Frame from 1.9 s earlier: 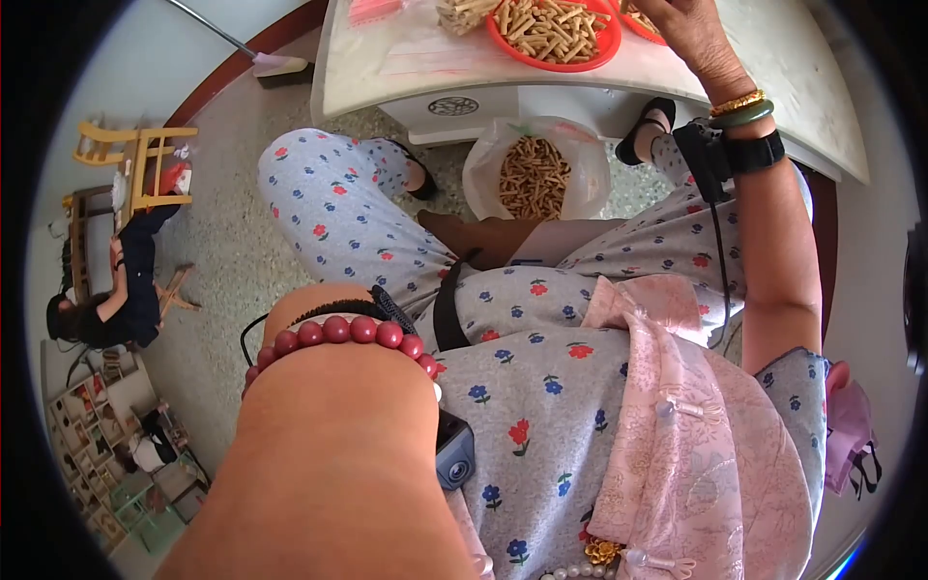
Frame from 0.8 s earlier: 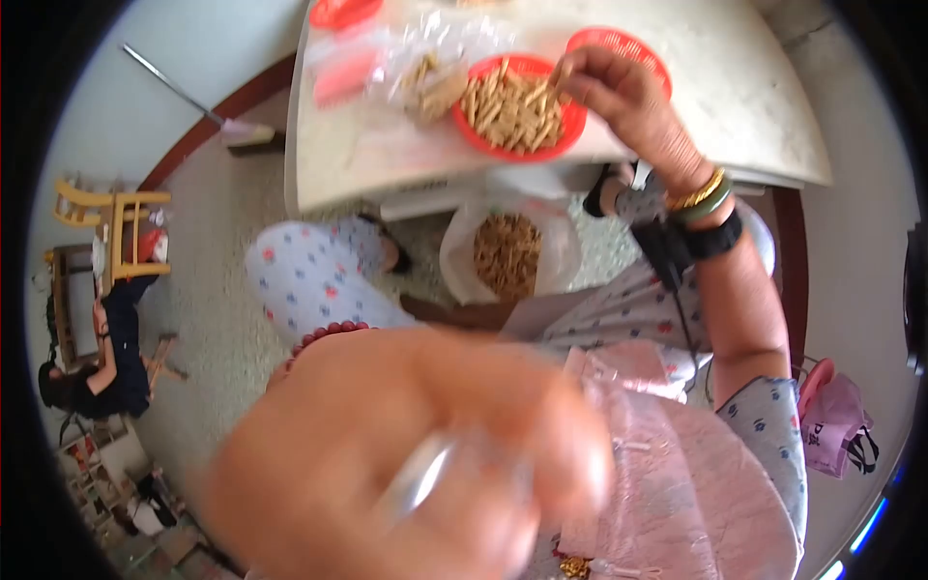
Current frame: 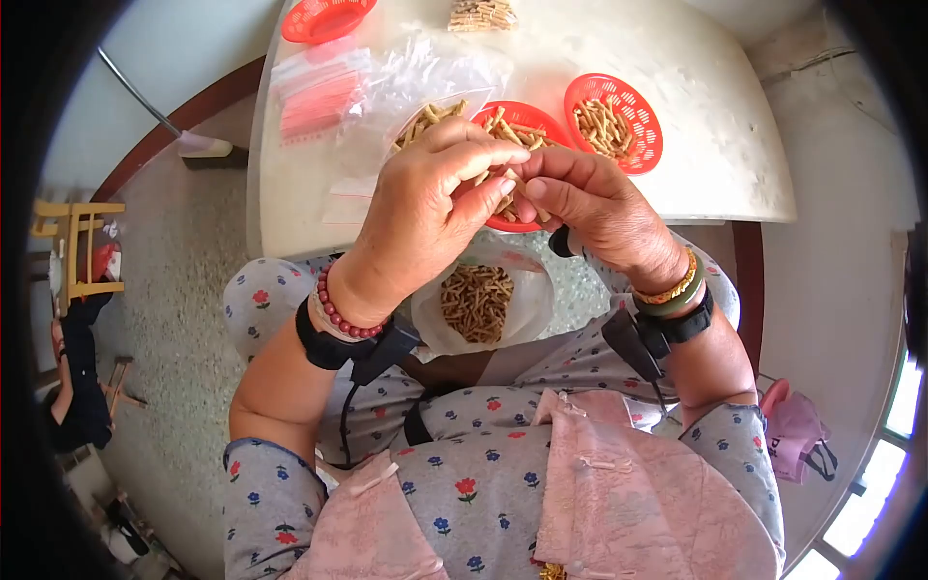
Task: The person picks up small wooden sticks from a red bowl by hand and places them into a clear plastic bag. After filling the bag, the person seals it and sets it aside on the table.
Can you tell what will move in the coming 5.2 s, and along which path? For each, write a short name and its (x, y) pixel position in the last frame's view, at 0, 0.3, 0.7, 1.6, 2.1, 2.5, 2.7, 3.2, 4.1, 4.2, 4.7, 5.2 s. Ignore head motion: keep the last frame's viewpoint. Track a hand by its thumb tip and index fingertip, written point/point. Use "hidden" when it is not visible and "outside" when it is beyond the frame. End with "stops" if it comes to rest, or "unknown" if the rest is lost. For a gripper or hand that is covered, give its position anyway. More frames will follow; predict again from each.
small wooden stick: hidden hidden hidden hidden hidden (540, 179) (520, 161) (508, 169) (517, 175) (518, 173) (507, 171) (433, 127)
left hand: (504, 178)/(521, 152) (482, 184)/(485, 175) (417, 138)/(412, 124) (407, 103)/(402, 100) (474, 189)/(479, 183) (472, 184)/(471, 183) (469, 179)/(471, 172) (488, 187)/(489, 174) (491, 177)/(493, 165) (491, 176)/(497, 170) (495, 174)/(503, 176) (506, 233)/(512, 224)
right hand: (529, 186)/(506, 189) (525, 189)/(504, 184) (523, 156)/(517, 153) (538, 104)/(535, 98) (529, 192)/(531, 181) (524, 179)/(529, 168) (536, 161)/(542, 149) (519, 172)/(524, 166) (518, 182)/(525, 169) (518, 181)/(526, 165) (507, 183)/(517, 162) (451, 112)/(449, 100)

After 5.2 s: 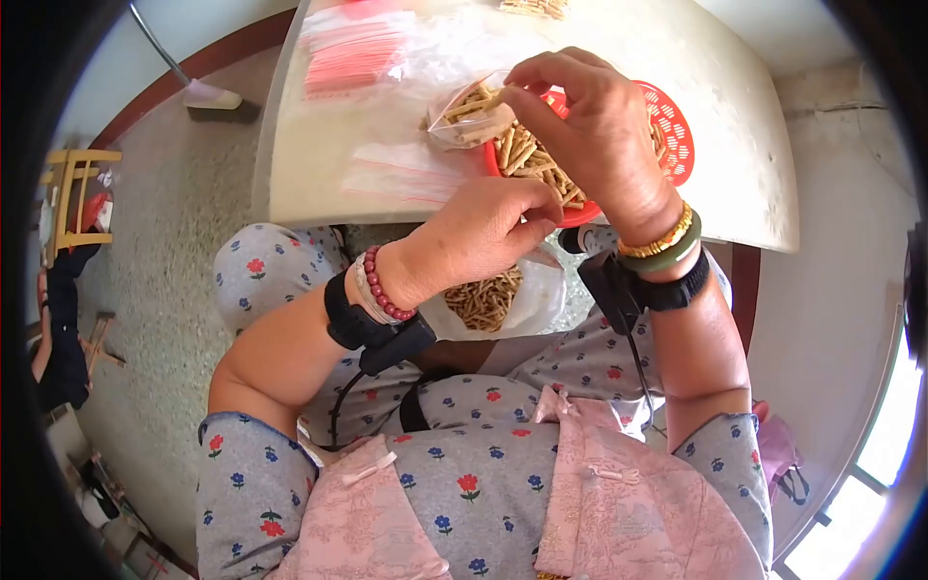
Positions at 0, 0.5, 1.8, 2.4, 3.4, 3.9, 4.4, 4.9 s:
small wooden stick: hidden hidden (560, 148) (559, 175) (568, 178) (565, 176) (568, 141) (518, 95)
left hand: (545, 226)/(551, 217) (528, 226)/(531, 219) (528, 172)/(528, 169) (540, 181)/(544, 178) (540, 170)/(535, 190) (541, 170)/(536, 192) (535, 167)/(535, 193) (532, 193)/(530, 206)
right hand: (517, 90)/(516, 77) (545, 61)/(544, 54) (578, 150)/(581, 146) (555, 186)/(568, 171) (564, 185)/(578, 172) (572, 190)/(584, 173) (591, 149)/(594, 135) (525, 75)/(523, 63)

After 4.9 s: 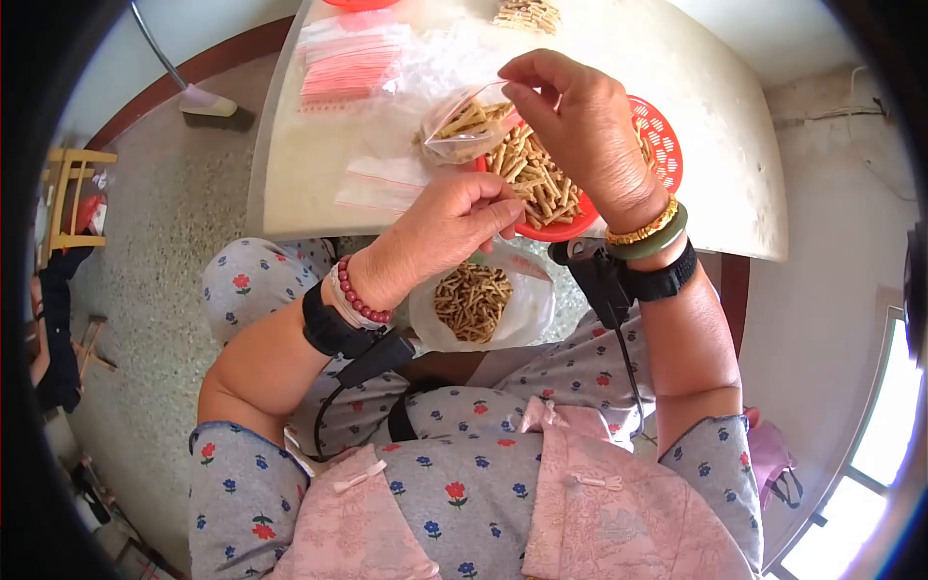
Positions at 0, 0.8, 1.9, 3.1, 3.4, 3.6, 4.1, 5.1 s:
left hand: (518, 208)/(516, 221) (508, 251)/(507, 251) (508, 181)/(512, 174) (521, 169)/(530, 181) (528, 180)/(530, 188) (526, 185)/(529, 192) (525, 184)/(533, 195) (527, 220)/(528, 231)
right hand: (512, 92)/(512, 81) (547, 185)/(546, 170) (575, 180)/(582, 174) (557, 193)/(568, 183) (545, 202)/(560, 191) (543, 202)/(560, 191) (546, 204)/(560, 190) (544, 96)/(544, 86)

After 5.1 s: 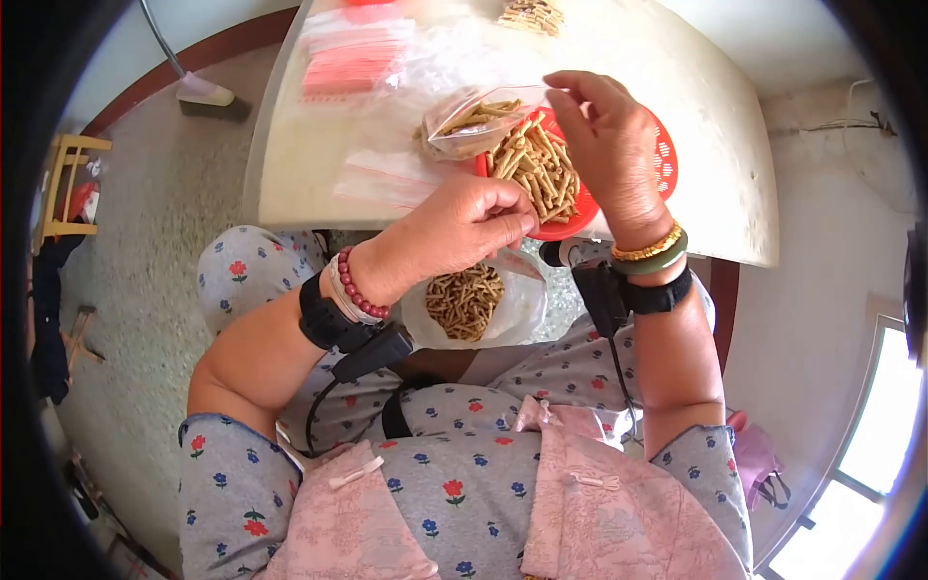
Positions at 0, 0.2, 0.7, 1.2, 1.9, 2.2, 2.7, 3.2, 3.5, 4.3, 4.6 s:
small wooden stick: hidden hidden (538, 168) (546, 158) (546, 186) (549, 184) (569, 177) (554, 188) (554, 192) (542, 103) (478, 105)
left hand: (531, 218)/(531, 230) (523, 245)/(519, 250) (518, 269)/(515, 271) (514, 207)/(517, 205) (518, 183)/(523, 189) (519, 180)/(528, 192) (529, 184)/(540, 197) (525, 172)/(532, 181) (526, 185)/(531, 191) (527, 214)/(530, 219) (520, 225)/(525, 230)
right hand: (553, 97)/(553, 88) (579, 137)/(578, 133) (535, 167)/(548, 162) (570, 165)/(576, 159) (570, 193)/(575, 181) (561, 196)/(570, 178) (554, 193)/(568, 180) (563, 194)/(569, 183) (553, 201)/(565, 186) (557, 99)/(554, 95) (503, 96)/(504, 87)

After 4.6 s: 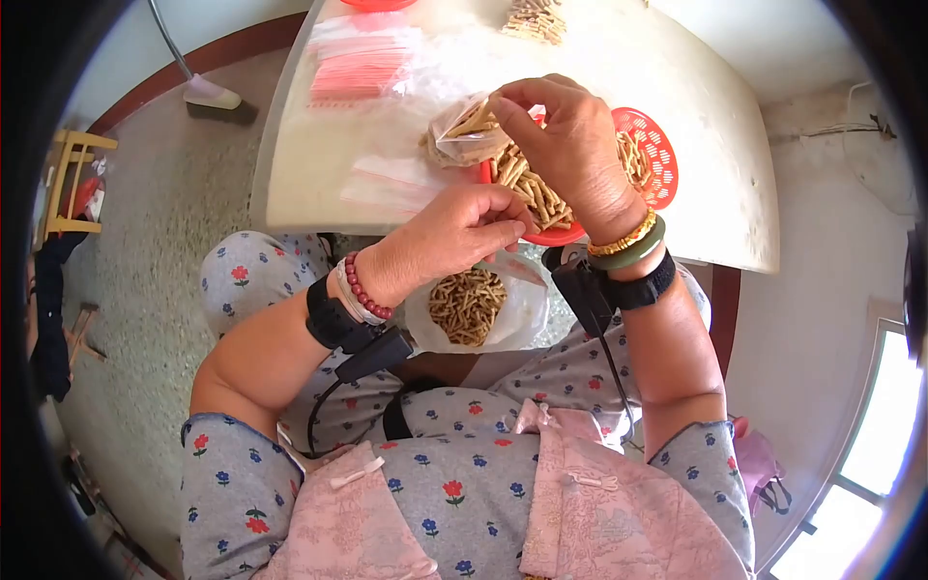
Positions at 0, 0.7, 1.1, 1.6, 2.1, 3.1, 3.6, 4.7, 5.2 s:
small wooden stick: hidden hidden hidden (550, 145) (554, 186) (548, 196) (539, 190) (546, 189) (534, 103)
left hand: (523, 230)/(528, 234) (508, 261)/(510, 256) (514, 262)/(515, 259) (510, 241)/(512, 239) (520, 193)/(525, 194) (517, 190)/(525, 195) (524, 180)/(528, 184) (528, 185)/(530, 201) (528, 215)/(530, 222)
right hand: (507, 104)/(508, 96) (580, 170)/(580, 169) (561, 160)/(565, 159) (564, 160)/(565, 153) (574, 191)/(576, 181) (545, 197)/(551, 183) (545, 201)/(555, 192) (543, 199)/(553, 184) (543, 109)/(536, 92)

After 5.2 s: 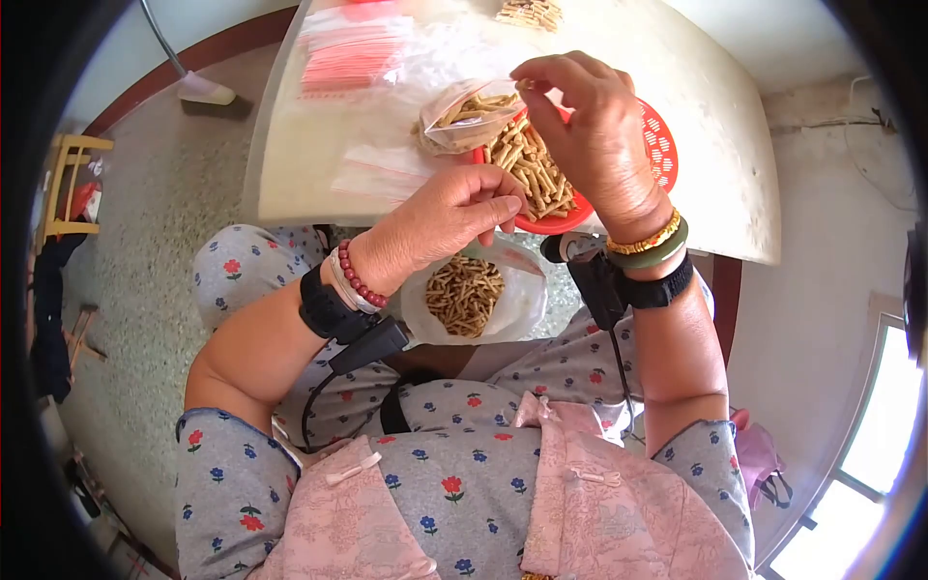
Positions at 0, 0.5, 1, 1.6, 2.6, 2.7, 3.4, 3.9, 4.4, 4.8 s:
clear zip bag of sticks: (473, 115) (473, 115) (470, 116) (456, 84) (361, 292) (340, 348) (347, 449) (338, 480) (323, 517) (323, 518)
left hand: (520, 203)/(522, 211) (428, 150)/(387, 152) (467, 151)/(450, 74) (460, 95)/(457, 66) (265, 233)/(354, 189) (261, 310)/(327, 261) (271, 419)/(319, 383) (260, 447)/(289, 410) (249, 484)/(283, 454) (254, 499)/(296, 458)
right hand: (533, 94)/(525, 76) (562, 114)/(559, 96) (495, 102)/(518, 107) (533, 56)/(525, 38) (369, 345)/(373, 173) (363, 382)/(347, 259) (363, 437)/(336, 386) (337, 427)/(317, 420) (310, 462)/(315, 467) (364, 477)/(320, 482)

